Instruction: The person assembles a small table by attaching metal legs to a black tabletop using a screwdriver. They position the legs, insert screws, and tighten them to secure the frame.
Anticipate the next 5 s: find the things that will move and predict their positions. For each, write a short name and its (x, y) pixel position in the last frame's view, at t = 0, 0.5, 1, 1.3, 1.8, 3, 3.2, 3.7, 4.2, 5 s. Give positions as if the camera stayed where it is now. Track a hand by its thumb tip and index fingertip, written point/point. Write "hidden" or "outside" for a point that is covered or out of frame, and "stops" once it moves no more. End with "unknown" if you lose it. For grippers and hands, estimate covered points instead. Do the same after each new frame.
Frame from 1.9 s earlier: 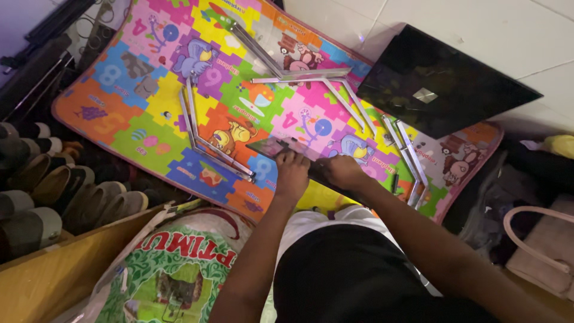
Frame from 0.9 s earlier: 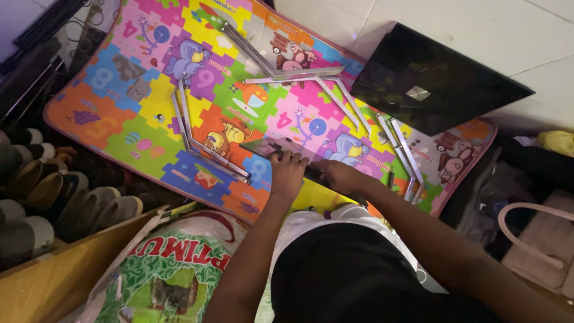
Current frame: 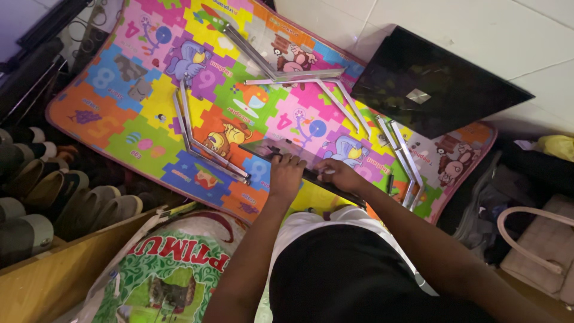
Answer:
stacked black square tabletop panels: (310, 169) (314, 170) (312, 171) (305, 170) (313, 173) (290, 146) (293, 146) (300, 141) (301, 138) (297, 138)
left hand: (298, 170)/(302, 165) (298, 172)/(301, 167) (291, 171)/(296, 161) (273, 134)/(259, 129) (280, 148)/(269, 146) (262, 168)/(260, 170) (264, 167)/(260, 169) (274, 163)/(270, 164) (283, 165)/(278, 168) (284, 167)/(277, 169)
right hand: (320, 178)/(318, 169) (347, 162)/(351, 163) (345, 175)/(342, 179) (347, 177)/(345, 179) (344, 174)/(341, 172) (311, 128)/(313, 115) (313, 127)/(315, 114) (325, 125)/(326, 116) (325, 122)/(326, 106) (322, 123)/(328, 104)

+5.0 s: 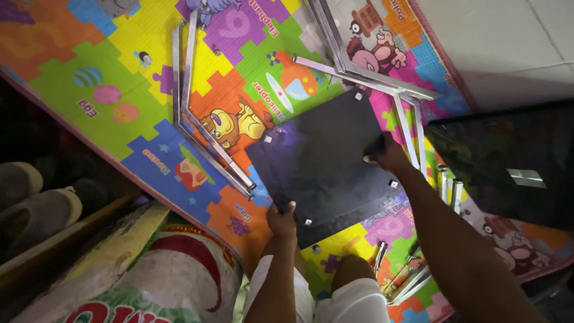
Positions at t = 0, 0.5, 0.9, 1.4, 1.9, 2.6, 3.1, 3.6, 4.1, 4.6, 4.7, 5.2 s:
stacked black square tabletop panels: (323, 166) (318, 162) (314, 160) (312, 157) (311, 155) (316, 159) (308, 163) stops
pair of bent chrome table legs: (180, 117) (180, 117) (180, 117) (180, 117) (180, 117) (180, 117) (180, 117) (180, 117) (180, 117) (180, 117) (180, 117) (133, 128)
left hand: (294, 203)/(283, 202) (291, 202)/(277, 199) (290, 204)/(281, 198) (288, 197)/(277, 202) (286, 198)/(275, 207) (297, 210)/(278, 207) (314, 248)/(305, 249) (305, 236)/(299, 243) (276, 228)/(274, 230) (248, 228)/(245, 236) (248, 231)/(245, 239) (258, 230)/(254, 237)
right hand: (366, 160)/(382, 135) (361, 155)/(375, 129) (353, 146)/(362, 124) (351, 143)/(364, 120) (353, 146)/(371, 124) (385, 264)/(392, 256) (370, 260)/(380, 248) (368, 261)/(373, 244) (374, 258)/(375, 245) (328, 241)/(333, 227) (277, 214)/(283, 201) (182, 181)/(185, 158)

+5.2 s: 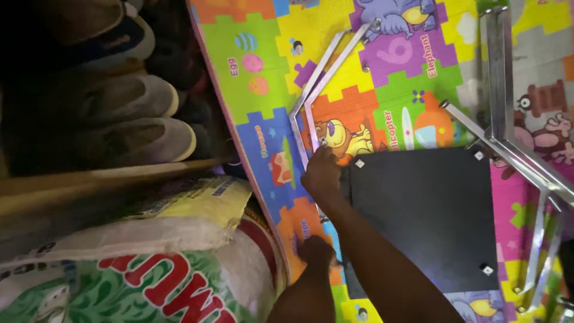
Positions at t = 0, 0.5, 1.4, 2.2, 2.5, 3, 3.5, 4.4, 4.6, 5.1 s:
pair of bent chrome table legs: (300, 108) (294, 91) (265, 24) stops
bent chrome table leg: (500, 139) (500, 139) (500, 139) (500, 139) (500, 139) (494, 109) (489, 82) (412, 12) (410, 6) (442, 6)
small metal screws: (366, 69) (366, 69) (366, 69) (338, 41) (327, 13) stops
left hand: (330, 249)/(322, 254) (334, 247)/(326, 251) (335, 253)/(325, 256) (341, 259)/(328, 260) (332, 244)/(319, 242) (437, 135)/(411, 144) (519, 50)/(497, 51) outside outside outside
right hand: (307, 173)/(321, 153) (300, 143)/(306, 135) (351, 82)/(377, 64) (335, 71)/(344, 43) (418, 148)/(430, 137) (442, 248)/(440, 251) (439, 254)/(436, 258) (431, 245)/(423, 242) (410, 253)/(403, 249) (442, 244)/(433, 241)

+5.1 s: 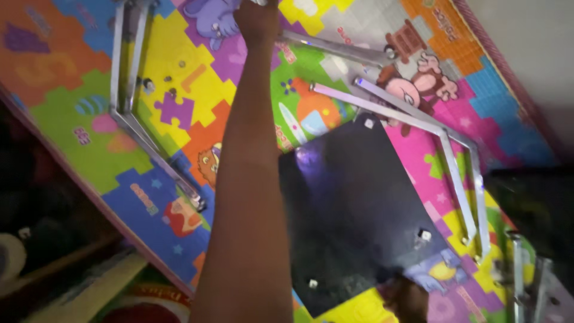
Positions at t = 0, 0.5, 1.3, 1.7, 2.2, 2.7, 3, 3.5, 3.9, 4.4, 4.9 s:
stacked black square tabletop panels: (352, 212) (352, 212) (335, 239) (338, 244) (328, 242) (329, 240) (335, 241) (339, 251) stops
bent chrome table leg: (276, 34) (260, 58) stops
pair of bent chrome table legs: (457, 137) (457, 137) (457, 137) (457, 137) (457, 137) (457, 137) (457, 137) (445, 138) (445, 142) (454, 150) (457, 159)
left hand: outside (251, 165)/(241, 157) (287, 275)/(269, 286) (297, 271)/(279, 272) (285, 279)/(275, 276) (286, 283)/(277, 279) (283, 281)/(275, 276) (286, 277)/(277, 278) (285, 276)/(277, 278) (283, 273)/(275, 274) (281, 266)/(273, 287)
right hand: (394, 267)/(384, 267) (402, 278)/(397, 285) (385, 199)/(395, 183) (389, 199)/(401, 198) (381, 204)/(388, 190) (382, 203)/(392, 188) (382, 201)/(392, 186) (439, 184)/(452, 178) (448, 189)/(452, 191) (458, 212)/(461, 213) (449, 215)/(457, 216)

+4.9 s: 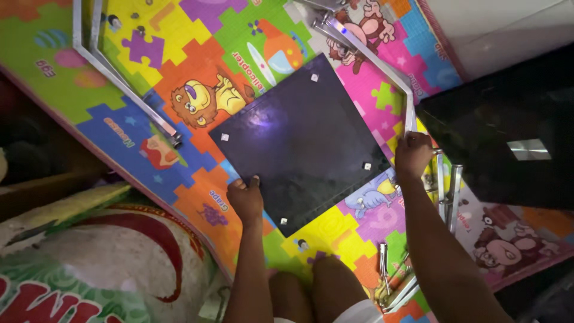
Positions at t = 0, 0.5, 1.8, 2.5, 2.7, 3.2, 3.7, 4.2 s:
stacked black square tabletop panels: (300, 144) (294, 146) (257, 121) (238, 110) (237, 107) (222, 91) (221, 86) (227, 71)
left hand: (257, 176)/(249, 192) (257, 176)/(248, 182) (221, 155)/(211, 157) (202, 149)/(192, 149) (201, 145)/(189, 147) (184, 131)/(170, 133) (182, 124)/(171, 127) (133, 46)/(113, 36)
right hand: (400, 138)/(406, 139) (365, 132)/(377, 124) (308, 91)/(327, 102) (281, 79)/(305, 73) (280, 76)/(304, 69) (264, 62)/(288, 49) (274, 56)/(286, 54) (315, 115)/(321, 117)

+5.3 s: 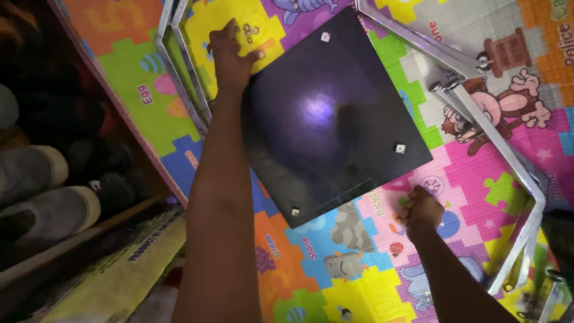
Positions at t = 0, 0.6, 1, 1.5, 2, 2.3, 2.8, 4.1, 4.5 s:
small metal screws: (249, 31) (245, 23) (246, 18) hidden hidden hidden hidden hidden hidden
left hand: (258, 53)/(233, 24) (246, 22)/(235, 22) (248, 17)/(234, 15) (253, 13)/(235, 15) (414, 260)/(414, 243) (423, 304)/(438, 286) (432, 308)/(441, 289) outside outside
right hand: (414, 190)/(412, 197) (415, 192)/(411, 199) (413, 190)/(407, 199) (406, 189)/(396, 200) (425, 296)/(423, 290) outside outside outside outside

